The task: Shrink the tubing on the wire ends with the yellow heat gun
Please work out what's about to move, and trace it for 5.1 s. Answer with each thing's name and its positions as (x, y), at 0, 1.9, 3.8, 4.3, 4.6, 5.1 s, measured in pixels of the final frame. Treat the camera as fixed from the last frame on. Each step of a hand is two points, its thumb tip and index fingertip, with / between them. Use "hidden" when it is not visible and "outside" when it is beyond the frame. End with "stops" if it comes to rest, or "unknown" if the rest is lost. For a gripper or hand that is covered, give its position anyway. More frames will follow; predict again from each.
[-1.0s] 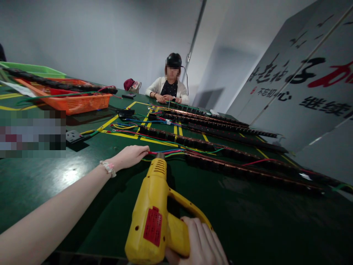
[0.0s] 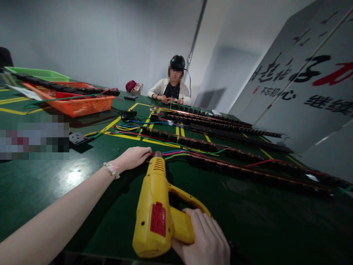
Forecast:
yellow heat gun: (156, 210) hidden (144, 221) (144, 217) (144, 219) (150, 220)
left hand: (150, 154)/(150, 157) (149, 157)/(149, 160) (147, 156)/(147, 161) (146, 162)/(146, 162) (144, 160)/(147, 160) (144, 160)/(148, 159)

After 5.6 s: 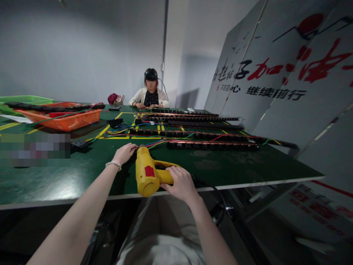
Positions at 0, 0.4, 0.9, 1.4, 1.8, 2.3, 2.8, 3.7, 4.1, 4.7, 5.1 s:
yellow heat gun: (148, 172) (157, 167) (160, 163) (144, 170) (144, 171) (161, 163) (153, 166) (149, 168) (160, 163) (153, 163) (141, 163)
bunch of red, green and blue wires: (152, 145) (144, 148) (147, 147) (152, 145) (152, 145) (148, 147) (146, 147) (154, 144) (146, 148) (144, 145) (152, 144)
left hand: (135, 148)/(138, 149) (136, 148)/(137, 150) (137, 148)/(138, 150) (135, 150)/(137, 150) (135, 150)/(137, 150) (138, 149)/(138, 150) (137, 148)/(139, 150) (137, 148)/(138, 149) (135, 148)/(136, 146) (133, 142)/(133, 142) (133, 147)/(136, 146)
right hand: (159, 183)/(165, 172) (166, 178)/(173, 168) (169, 175)/(176, 167) (154, 183)/(162, 171) (155, 183)/(162, 170) (170, 173)/(177, 164) (163, 178)/(170, 169) (160, 179)/(166, 168) (169, 174)/(176, 164) (162, 173)/(168, 163) (150, 173)/(156, 163)

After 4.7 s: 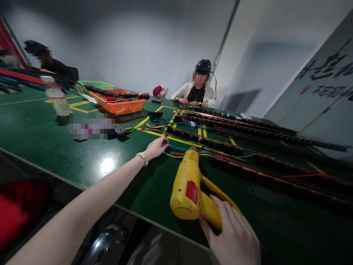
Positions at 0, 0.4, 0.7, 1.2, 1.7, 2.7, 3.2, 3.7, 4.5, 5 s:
yellow heat gun: (189, 187) (174, 183) (174, 184) (166, 184) (170, 189) (204, 195) (197, 193) (171, 187) (161, 185) (161, 185)
bunch of red, green and blue wires: (179, 152) (189, 153) (190, 153) (187, 153) (187, 153) (182, 153) (181, 153) (188, 152) stops
right hand: (201, 213)/(212, 198) (184, 205)/(194, 190) (185, 204)/(192, 190) (183, 204)/(187, 186) (192, 211)/(200, 191) (228, 227)/(238, 205) (220, 226)/(229, 207) (194, 215)/(201, 196) unknown

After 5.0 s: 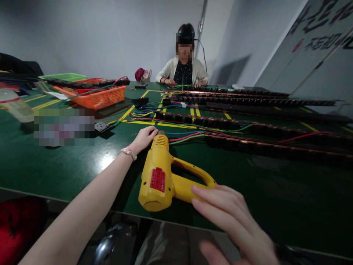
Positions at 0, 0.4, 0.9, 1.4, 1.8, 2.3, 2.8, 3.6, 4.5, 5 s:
yellow heat gun: (158, 176) (161, 176) (184, 176) (200, 178) (193, 176) (167, 175) (157, 174) (190, 176) (183, 175) (160, 172)
bunch of red, green and blue wires: (179, 137) (181, 137) (171, 139) (173, 139) (172, 139) (182, 138) (179, 138) (171, 138) (172, 139) (182, 137)

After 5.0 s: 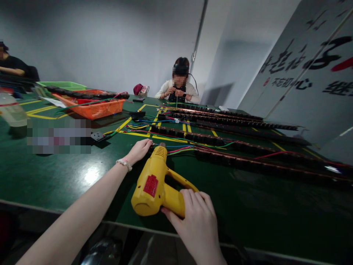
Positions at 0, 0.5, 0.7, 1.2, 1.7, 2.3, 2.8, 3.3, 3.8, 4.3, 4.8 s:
yellow heat gun: (152, 183) (143, 182) (147, 184) (160, 184) (178, 185) (192, 188) (178, 185) (160, 183) (148, 182) (149, 183) (168, 185)
bunch of red, green and blue wires: (174, 150) (172, 150) (173, 150) (174, 150) (164, 150) (167, 151) (167, 151) (175, 149) (171, 149) (173, 149) (177, 148)
right hand: (165, 207)/(178, 198) (158, 208)/(172, 194) (163, 209)/(175, 194) (178, 208)/(188, 193) (194, 208)/(205, 193) (209, 212)/(220, 198) (195, 212)/(206, 199) (178, 209)/(187, 192) (166, 207)/(174, 188) (170, 207)/(174, 185) (190, 208)/(192, 188)

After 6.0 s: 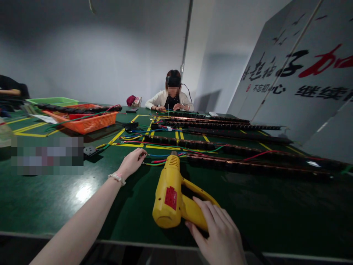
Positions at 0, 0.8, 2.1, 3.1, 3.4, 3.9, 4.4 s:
yellow heat gun: (170, 194) (145, 192) (175, 199) (170, 200) (156, 200) (138, 201) (149, 203)
bunch of red, green and blue wires: (159, 159) (167, 158) (159, 159) (161, 158) (158, 158) (166, 158) (166, 158)
right hand: (191, 219)/(195, 199) (169, 217)/(170, 195) (199, 223)/(200, 201) (186, 228)/(198, 208) (174, 227)/(186, 206) (155, 227)/(167, 204) (168, 225)/(178, 203)

